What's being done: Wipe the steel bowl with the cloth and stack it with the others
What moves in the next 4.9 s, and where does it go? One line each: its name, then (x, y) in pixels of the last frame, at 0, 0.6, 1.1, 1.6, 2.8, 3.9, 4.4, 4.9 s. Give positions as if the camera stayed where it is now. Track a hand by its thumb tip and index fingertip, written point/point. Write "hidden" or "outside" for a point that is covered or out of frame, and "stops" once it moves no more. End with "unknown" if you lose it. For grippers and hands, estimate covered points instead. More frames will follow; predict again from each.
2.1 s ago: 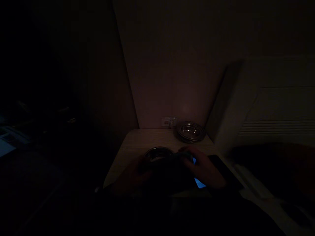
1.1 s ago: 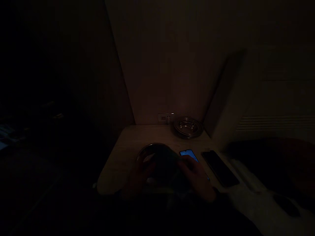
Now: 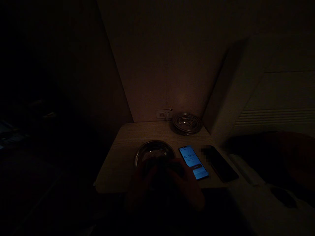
large steel bowl: (155, 158) (154, 160) (157, 162) (162, 162) (156, 160) (154, 159) stops
dark cloth: (162, 172) (167, 166) (172, 152) (159, 158) (148, 175) (156, 175) (151, 176) (153, 176)
left hand: (155, 164)/(152, 159) (141, 147)/(139, 149) (140, 152)/(143, 148) (139, 153)/(143, 146) (140, 158)/(139, 149) (144, 150)/(143, 152) (138, 147)/(144, 152) (132, 145)/(141, 147)
right hand: (167, 168)/(169, 163) (168, 163)/(165, 154) (176, 148)/(178, 144) (165, 163)/(158, 155) (145, 186)/(140, 176) (152, 184)/(146, 177) (151, 182)/(145, 175) (155, 180)/(148, 173)

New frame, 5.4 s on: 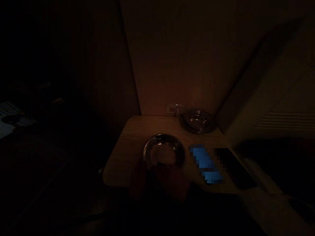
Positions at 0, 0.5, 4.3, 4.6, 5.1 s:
dark cloth: (156, 173) (154, 171) (166, 173) (153, 172) (150, 173)
left hand: (145, 161)/(147, 156) (143, 155)/(145, 150) (141, 147)/(144, 145) (143, 144)/(146, 144) (141, 153)/(139, 149)
right hand: (156, 175)/(150, 167) (156, 177)/(151, 171) (164, 185)/(155, 180) (151, 178)/(145, 174) (155, 177)/(147, 169)

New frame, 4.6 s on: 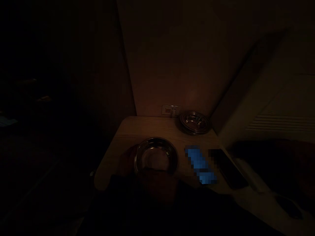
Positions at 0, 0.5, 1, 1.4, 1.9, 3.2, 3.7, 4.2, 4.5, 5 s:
dark cloth: (148, 175) (145, 176) (164, 174) (167, 173) (164, 179) (153, 177) (158, 179) (146, 177) (163, 174) (158, 180)
left hand: (137, 146)/(141, 146) (135, 155)/(133, 151) (136, 152)/(138, 149) (139, 149)/(141, 147) (140, 146)/(143, 145) (134, 154)/(137, 150) (136, 152)/(139, 148) (134, 164)/(135, 158) (133, 158)/(134, 153) (133, 152)/(137, 150)
right hand: (145, 181)/(139, 177) (149, 180)/(141, 172) (160, 187)/(153, 180) (165, 191)/(158, 183) (166, 193)/(158, 186) (155, 190)/(148, 181) (155, 195)/(148, 184) (148, 181)/(142, 173) (163, 189)/(153, 181) (160, 190)/(152, 184)

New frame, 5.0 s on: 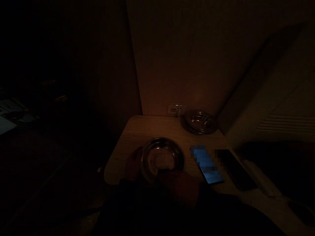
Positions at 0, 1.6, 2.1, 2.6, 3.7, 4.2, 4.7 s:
large steel bowl: (162, 161) (167, 169) (167, 166) (166, 165) (164, 159) stops
dark cloth: (164, 176) hidden (164, 158) (156, 157) (162, 150) (158, 144) (132, 142)
left hand: (140, 149)/(143, 147) (149, 151)/(152, 148) (149, 151)/(151, 148) (146, 152)/(149, 148) (152, 149)/(155, 146) (150, 139)/(152, 138) (126, 141)/(126, 141)

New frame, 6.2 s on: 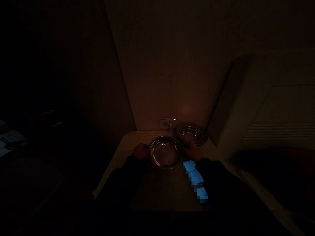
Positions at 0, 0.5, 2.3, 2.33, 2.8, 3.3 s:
stack of steel bowls: (190, 134) (190, 134) (191, 128) (191, 127) (171, 132) (164, 144)
left hand: (151, 148)/(151, 150) (149, 148)/(148, 148) (180, 124)/(177, 127) (180, 124)/(177, 127) (161, 127)/(158, 130) (153, 141)/(150, 145)
right hand: (178, 146)/(178, 144) (187, 143)/(186, 143) (206, 125)/(203, 128) (206, 125)/(202, 128) (189, 128)/(184, 132) (176, 138)/(176, 137)

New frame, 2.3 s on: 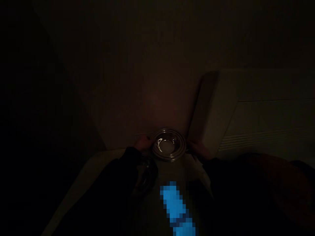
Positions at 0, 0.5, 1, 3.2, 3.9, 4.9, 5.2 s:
dark cloth: hidden hidden hidden hidden hidden (99, 213) (105, 198)
stack of steel bowls: (168, 144) (144, 156) (135, 174) (158, 160) (172, 151) (167, 157) (167, 157)
left hand: (156, 141)/(153, 145) (132, 150)/(130, 154) (122, 169)/(118, 176) (144, 153)/(144, 158) (158, 146)/(158, 149) (90, 218)/(91, 210) (93, 198)/(94, 198)
right hand: (184, 140)/(180, 143) (165, 148)/(160, 153) (151, 161)/(152, 158) (172, 151)/(171, 152) (182, 144)/(183, 143) (102, 196)/(105, 188) (114, 175)/(115, 175)

